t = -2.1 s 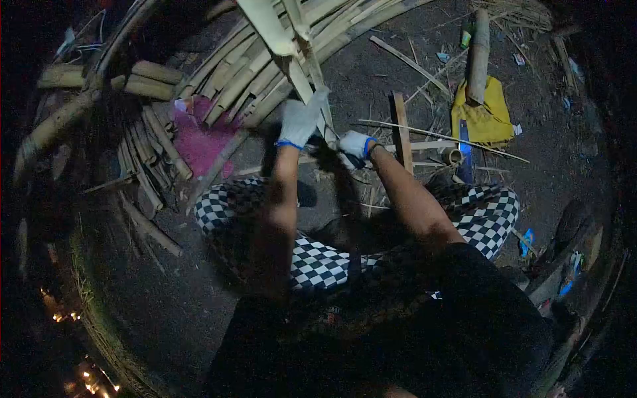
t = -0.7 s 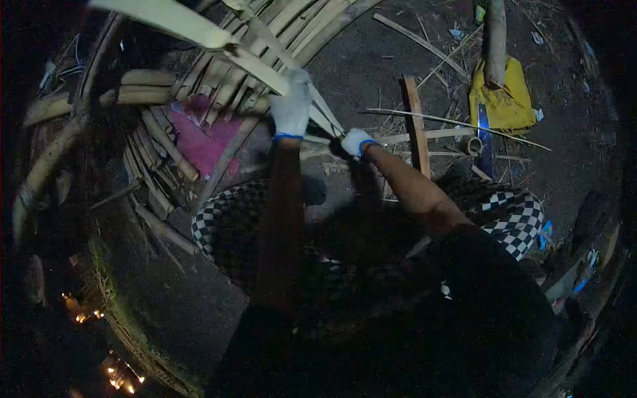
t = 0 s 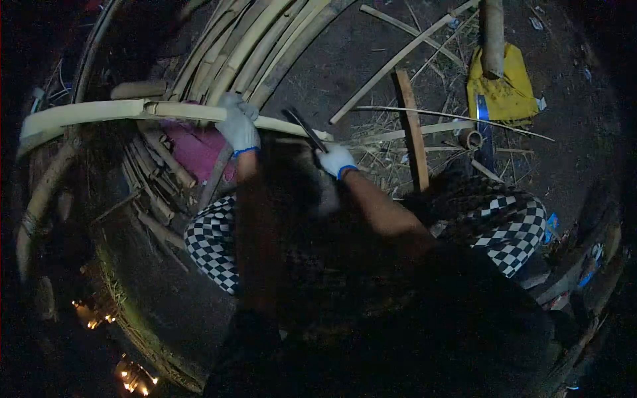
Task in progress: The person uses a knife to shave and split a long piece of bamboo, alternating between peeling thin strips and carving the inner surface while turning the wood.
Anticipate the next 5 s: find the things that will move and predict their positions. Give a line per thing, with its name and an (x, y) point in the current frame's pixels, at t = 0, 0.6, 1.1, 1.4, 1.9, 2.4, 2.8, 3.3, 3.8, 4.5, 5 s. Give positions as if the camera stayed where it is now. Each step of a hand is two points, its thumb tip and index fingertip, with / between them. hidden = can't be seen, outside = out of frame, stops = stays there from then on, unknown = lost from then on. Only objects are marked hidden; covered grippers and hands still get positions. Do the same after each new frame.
large dark-bladed knife: (307, 129) (334, 146) (306, 141) (306, 141) (306, 141) (306, 141) (357, 152) (348, 152) (349, 155) (355, 169) (352, 172)
long bamboo slat: (174, 110) (134, 129) (97, 144) (93, 165) (88, 201) (91, 198) (88, 164) (100, 134) (104, 131) (117, 121) (116, 133)
thin bamboo strip: (400, 56) (400, 56) (405, 25) (361, 44) (273, 37) (271, 57) hidden hidden hidden hidden hidden
left hand: (234, 95)/(239, 100) (175, 106)/(189, 108) (140, 119)/(155, 116) (123, 132)/(134, 131) (103, 169)/(114, 159) (98, 187)/(113, 175) (99, 159)/(112, 150) (117, 131)/(139, 131) (122, 135)/(131, 137) (141, 134)/(141, 130) (138, 145)/(126, 140)
right hand: (317, 150)/(322, 149) (344, 142)/(363, 132) (341, 108)/(354, 115) (314, 110)/(320, 110) (247, 95)/(257, 95) (263, 124)/(273, 108) (376, 172)/(376, 161) (378, 163)/(383, 162) (372, 178)/(377, 166) (361, 185)/(369, 175) (370, 181)/(375, 178)

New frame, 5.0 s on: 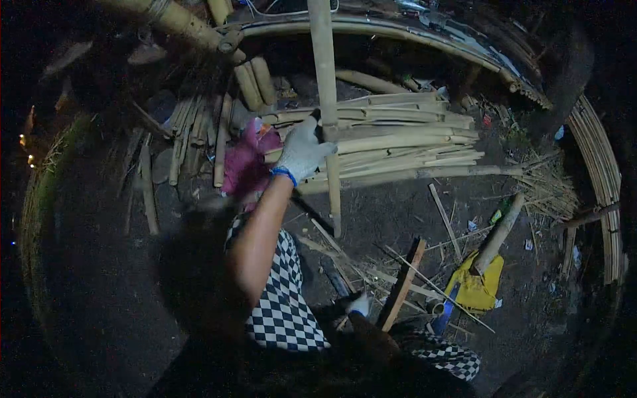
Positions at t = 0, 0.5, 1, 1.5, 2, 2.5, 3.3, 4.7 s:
large dark-bladed knife: (339, 283) (337, 281) (368, 275) (362, 233) (347, 200) (364, 217) (403, 247) hidden
long bamboo slat: (327, 119) (315, 125) (332, 142) (354, 160) (349, 191) (378, 197) (395, 193) (442, 204)
left hand: (333, 146)/(321, 129) (319, 108)/(312, 110) (343, 92)/(343, 96) (362, 28)/(372, 42) (328, 30)/(335, 51) (392, 36)/(389, 81) (414, 52)/(411, 66) (491, 120)/(485, 147)
right hand: (356, 296)/(359, 296) (341, 301)/(355, 298) (378, 277)/(380, 280) (365, 266)/(352, 268) (350, 255)/(342, 267) (365, 244)/(361, 260) (396, 282)/(388, 283) unknown

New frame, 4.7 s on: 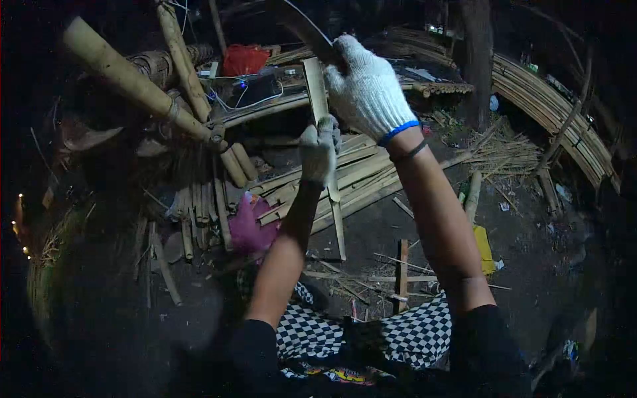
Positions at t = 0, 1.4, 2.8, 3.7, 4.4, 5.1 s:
large dark-bladed knife: (311, 35) (315, 40) (411, 189) (403, 243) (401, 252) (405, 241)
long bamboo slat: (328, 159) (345, 226) (328, 173) (388, 127) (389, 221) (389, 221)
wide half-round bamboo piece: (350, 171) (350, 171) (350, 171) (350, 171) (360, 176) (371, 118)
left hand: (327, 118)/(335, 129) (324, 133)/(333, 138) (333, 180)/(330, 187) (382, 137)/(381, 130) (344, 193)/(339, 180) (333, 136)/(333, 123)
right hand: (331, 67)/(340, 54) (318, 96)/(332, 87) (417, 222)/(420, 216) (410, 255)/(415, 253) (412, 264)/(414, 262) (413, 251)/(416, 250)

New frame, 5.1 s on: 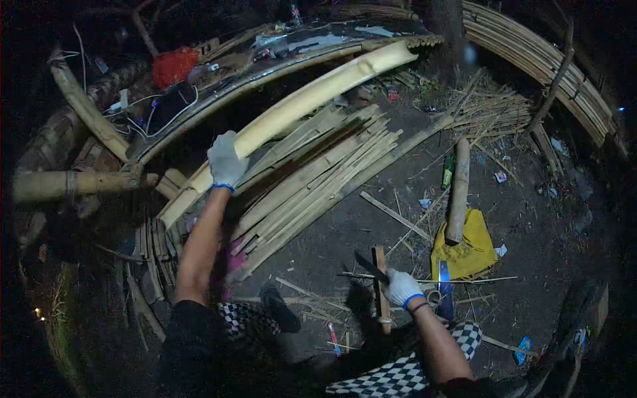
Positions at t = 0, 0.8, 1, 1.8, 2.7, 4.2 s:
large dark-bladed knife: (372, 269) (357, 252) (363, 251) (414, 233) hidden hidden
wide half-round bamboo piece: (284, 114) (250, 156) (253, 157) (356, 141) (240, 177) (254, 178)
left hand: (243, 152)/(236, 135) (233, 111)/(211, 126) (242, 126)/(230, 143) (313, 215)/(333, 201) (255, 259)/(247, 247) (241, 245)/(232, 238)
right hand: (384, 283)/(389, 278) (360, 291)/(378, 266) (362, 287)/(383, 262) (387, 292)/(419, 241) (167, 275)/(153, 221) (62, 245)/(52, 222)

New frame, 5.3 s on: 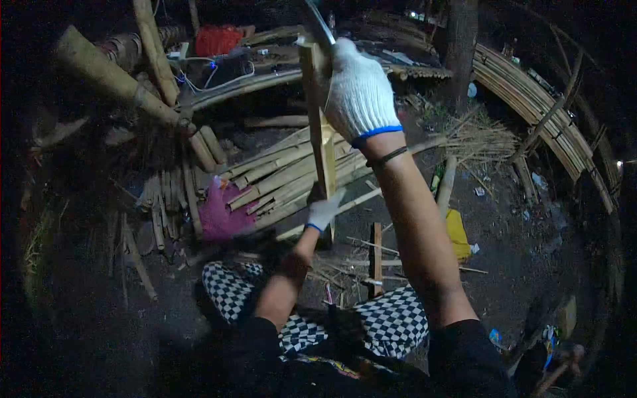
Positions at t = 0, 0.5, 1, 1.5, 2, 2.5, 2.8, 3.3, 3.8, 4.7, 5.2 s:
large dark-bladed knife: (320, 25) (316, 67) (302, 59) (313, 50) (364, 49) (368, 87) (349, 134) (338, 150) (333, 152) (314, 163) (315, 148)
wide half-round bamboo piece: (320, 139) (318, 137) (313, 134) (333, 139) (346, 127) (348, 128) (335, 140) (332, 137) (337, 147) (308, 137) (312, 155)
left hand: (341, 192)/(331, 188) (343, 188)/(330, 175) (331, 163)/(327, 160) (274, 112)/(253, 89) outside/(293, 4) (312, 40)/(296, 53) (306, 92)/(297, 102) (308, 121)/(307, 127) (322, 161)/(318, 152) (309, 84)/(290, 94) (304, 88)/(295, 99)
right hand: (328, 70)/(338, 66) (331, 93)/(333, 85) (318, 106)/(322, 120) (347, 89)/(358, 91) (391, 77)/(391, 63) (396, 106)/(389, 83) (375, 147)/(368, 127) (363, 167)/(365, 159) (370, 168)/(381, 171) (315, 176)/(321, 193) (328, 161)/(337, 165)

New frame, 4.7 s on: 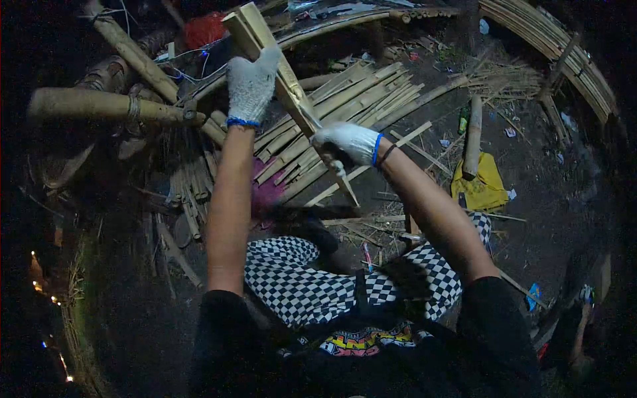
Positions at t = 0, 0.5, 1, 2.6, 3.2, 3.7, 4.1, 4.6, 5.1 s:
large dark-bladed knife: (311, 124) (312, 108) (336, 147) (342, 163) hidden hidden hidden hidden hidden
wide half-round bamboo piece: (294, 99) (308, 117) (316, 116) (336, 120) (274, 117) (269, 120) (289, 115) (303, 113) (312, 108)
left hand: (277, 47)/(264, 62) (278, 52)/(276, 66) (293, 51)/(278, 69) (315, 56)/(323, 65) (270, 111)/(270, 114) (301, 133)/(298, 135) (315, 137)/(311, 130) (324, 142)/(320, 136) (329, 146)/(329, 140)
right hand: (314, 138)/(325, 154) (328, 120)/(341, 121) (353, 171)/(357, 168) (362, 178)/(367, 177) (340, 181)/(349, 186) (325, 184)/(329, 187) (328, 180)/(330, 184) stops

